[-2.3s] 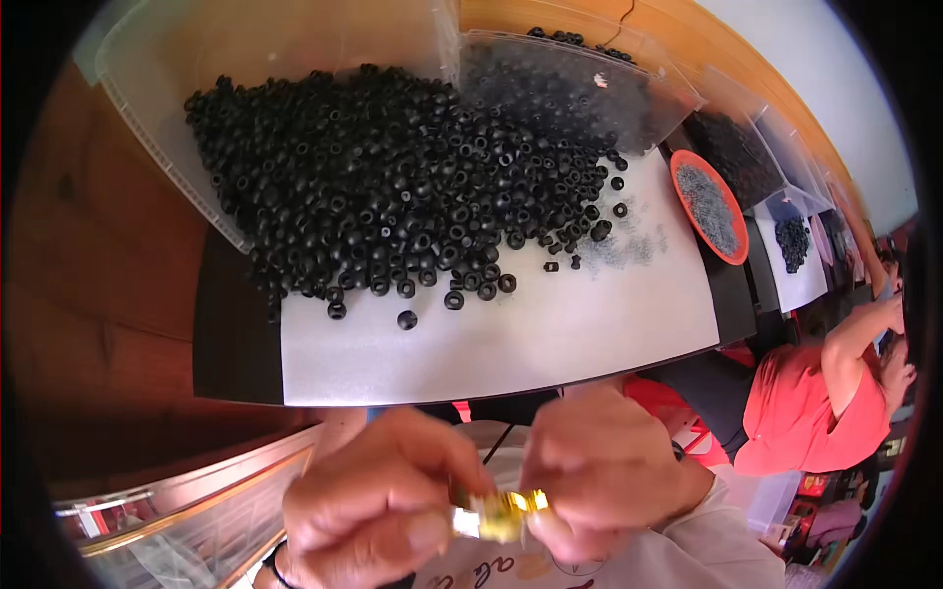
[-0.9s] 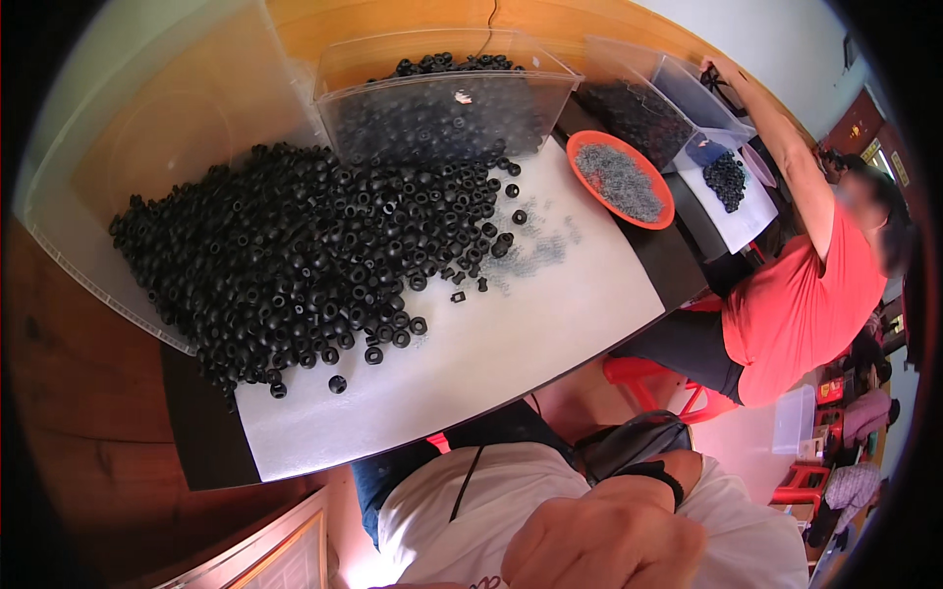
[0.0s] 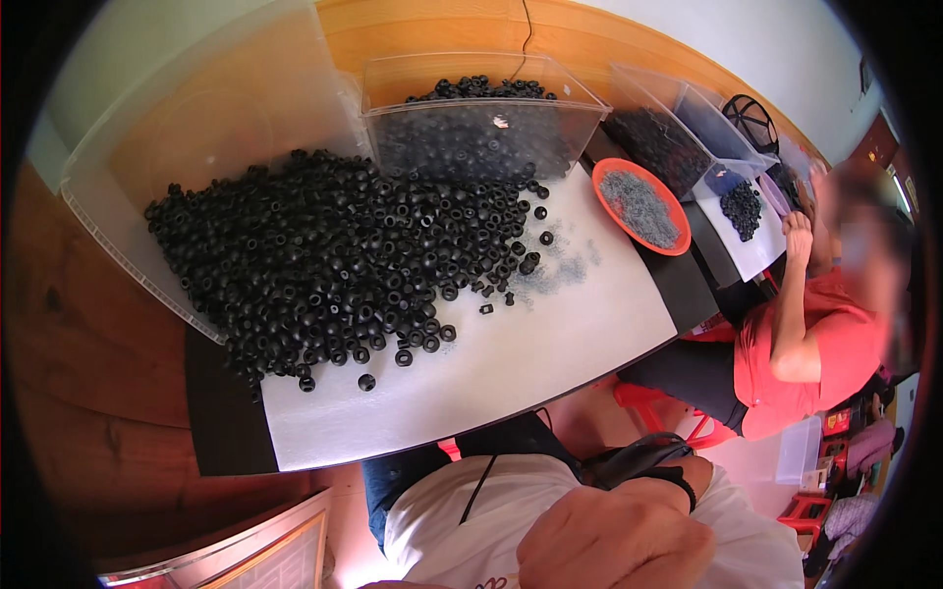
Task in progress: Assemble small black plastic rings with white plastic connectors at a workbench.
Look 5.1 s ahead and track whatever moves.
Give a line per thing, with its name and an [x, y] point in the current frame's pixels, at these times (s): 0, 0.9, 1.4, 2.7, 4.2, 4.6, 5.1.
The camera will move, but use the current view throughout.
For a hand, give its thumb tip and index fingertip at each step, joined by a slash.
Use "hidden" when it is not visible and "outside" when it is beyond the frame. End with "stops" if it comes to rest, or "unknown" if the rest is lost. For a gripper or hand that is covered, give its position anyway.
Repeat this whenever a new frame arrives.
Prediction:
left hand: outside outside outside outside outside outside [436, 527]/[437, 549]
right hand: outside outside outside outside outside outside [513, 528]/[510, 526]

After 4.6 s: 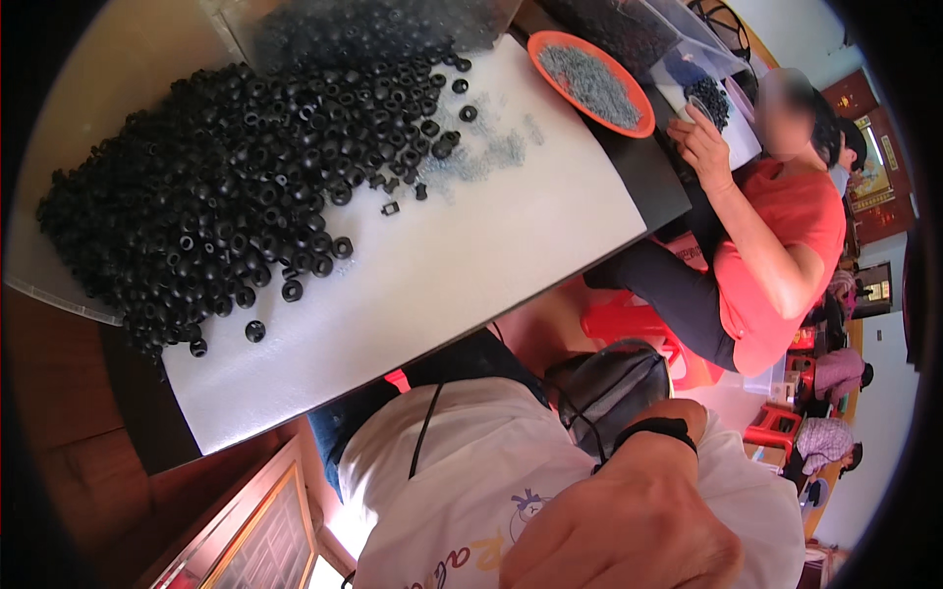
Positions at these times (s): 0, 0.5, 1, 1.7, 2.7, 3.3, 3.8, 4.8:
gold foil candy wrapper: hidden [375, 564] [372, 510] hidden hidden hidden [375, 563] hidden
yellow candy: hidden [390, 567] [375, 515] hidden hidden hidden [400, 566] hidden
left hand: outside [312, 567]/[342, 571] [355, 519]/[348, 518] outside outside outside [323, 577]/[329, 575] outside
right hand: outside [438, 538]/[430, 540] [402, 488]/[395, 491] [590, 580]/[581, 580] outside outside [430, 528]/[426, 529] outside

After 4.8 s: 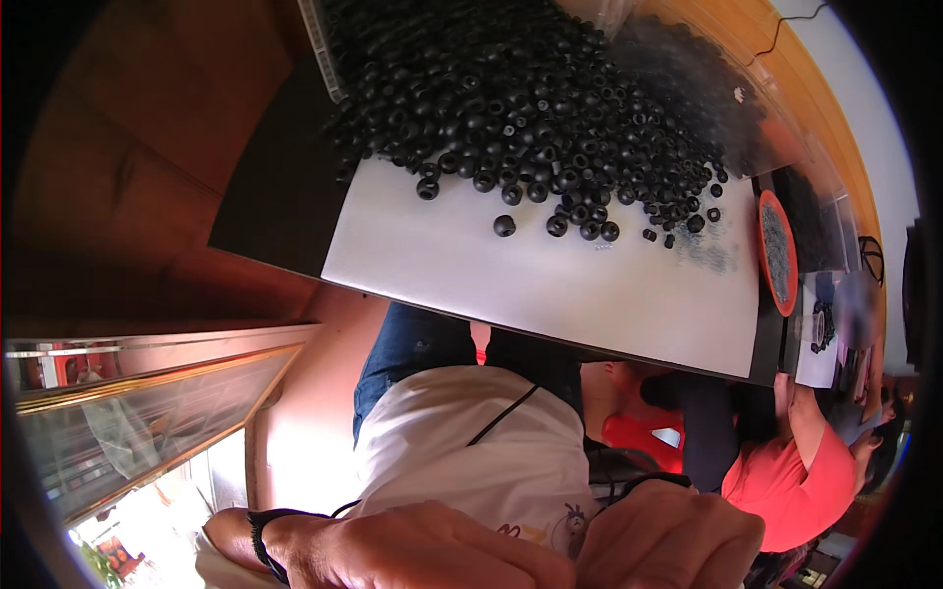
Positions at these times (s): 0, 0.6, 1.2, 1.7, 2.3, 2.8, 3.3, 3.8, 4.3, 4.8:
gold foil candy wrapper: hidden hidden hidden hidden [459, 404] [113, 153] outside hidden hidden hidden
left hand: outside outside outside outside [431, 425]/[433, 401] [68, 172]/[115, 175] outside outside outside [322, 6]/outside
right hand: outside outside outside outside [485, 389]/[479, 382] [429, 496]/[392, 377] [447, 449]/[424, 425] [472, 460]/[431, 413] [474, 476]/[428, 391] [465, 489]/[422, 389]

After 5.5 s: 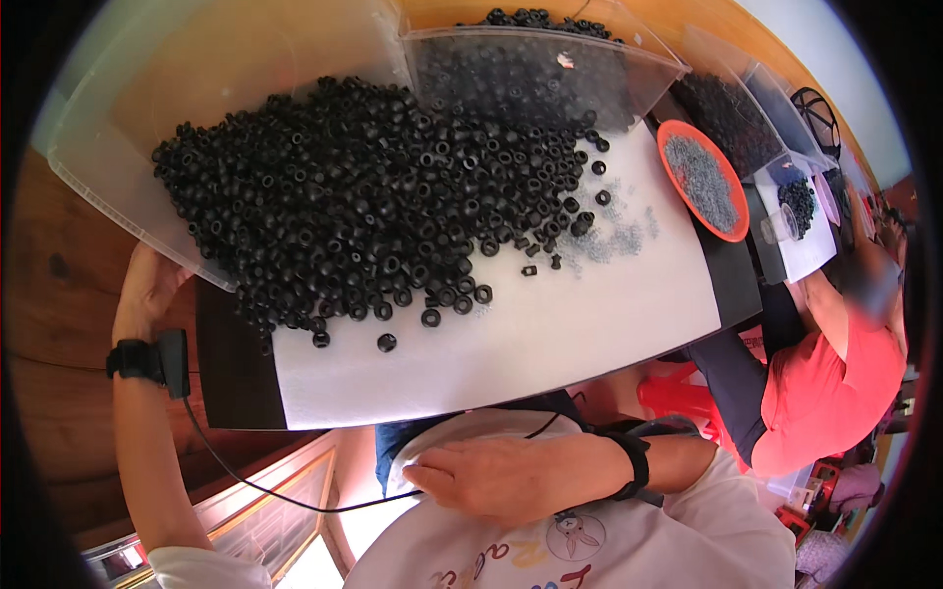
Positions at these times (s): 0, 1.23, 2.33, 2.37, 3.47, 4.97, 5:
right hand: [468, 498]/[423, 470] [798, 460]/[805, 449] [801, 484]/[814, 472] [802, 485]/[816, 472] [545, 287]/[547, 271] [506, 309]/[500, 291] [504, 310]/[499, 292]

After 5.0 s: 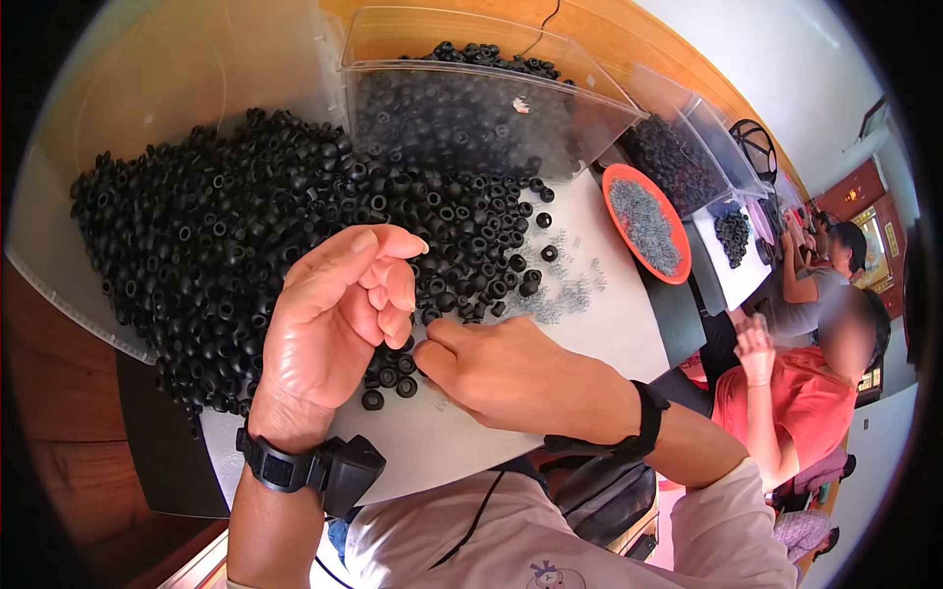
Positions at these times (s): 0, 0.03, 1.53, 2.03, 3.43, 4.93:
black plastic ring: hidden hidden [447, 292] [435, 287] [411, 262] [419, 273]
left hand: [356, 231]/[412, 244] [356, 231]/[412, 244] [423, 292]/[454, 288] [417, 286]/[442, 275] [377, 242]/[425, 253] [388, 249]/[426, 293]
right hand: [452, 377]/[445, 359] [449, 377]/[444, 359] [469, 315]/[439, 260] [495, 317]/[491, 290] [437, 276]/[437, 268] [493, 302]/[464, 241]

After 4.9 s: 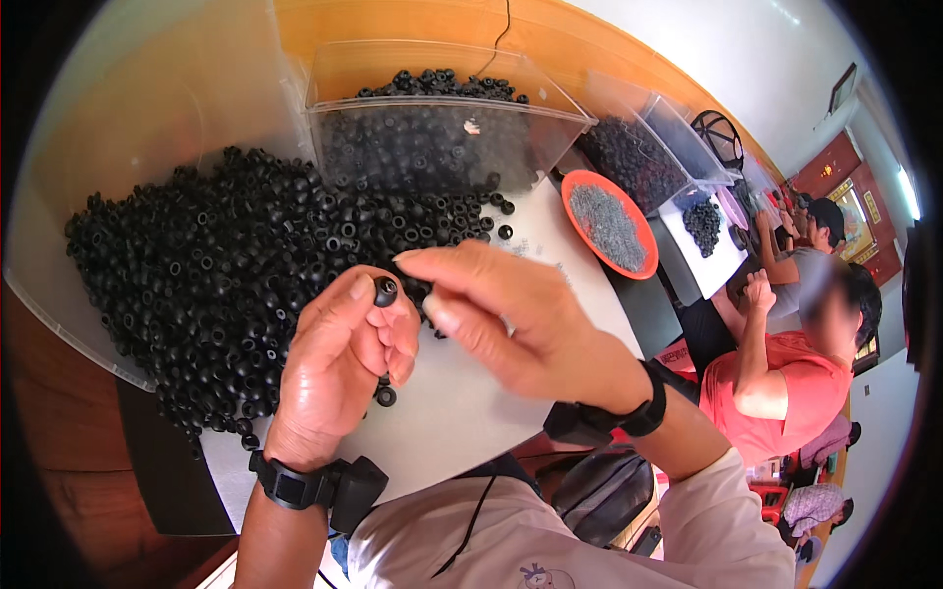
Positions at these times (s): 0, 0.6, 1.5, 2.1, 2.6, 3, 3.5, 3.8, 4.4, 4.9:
black plastic ring: [383, 292] [356, 305] [363, 316] [348, 325] [403, 330] [417, 338] [426, 349] [434, 353] stops
small black plastic insert: hidden hidden hidden hidden [453, 325] [451, 349] [450, 356] stops
left hand: [354, 273]/[392, 309] [328, 283]/[359, 321] [340, 289]/[362, 323] [330, 293]/[353, 330] [385, 308]/[410, 332] [399, 313]/[424, 336] [413, 323]/[430, 349] [423, 329]/[438, 359] [427, 323]/[439, 358] [422, 323]/[437, 365]
right hand: [449, 311]/[415, 260] [479, 320]/[467, 311] [442, 363]/[443, 348] [433, 373]/[431, 353] [466, 341]/[451, 312] [457, 367]/[454, 330] [456, 379]/[461, 338] [460, 379]/[467, 341] [454, 375]/[490, 353] [448, 392]/[457, 339]

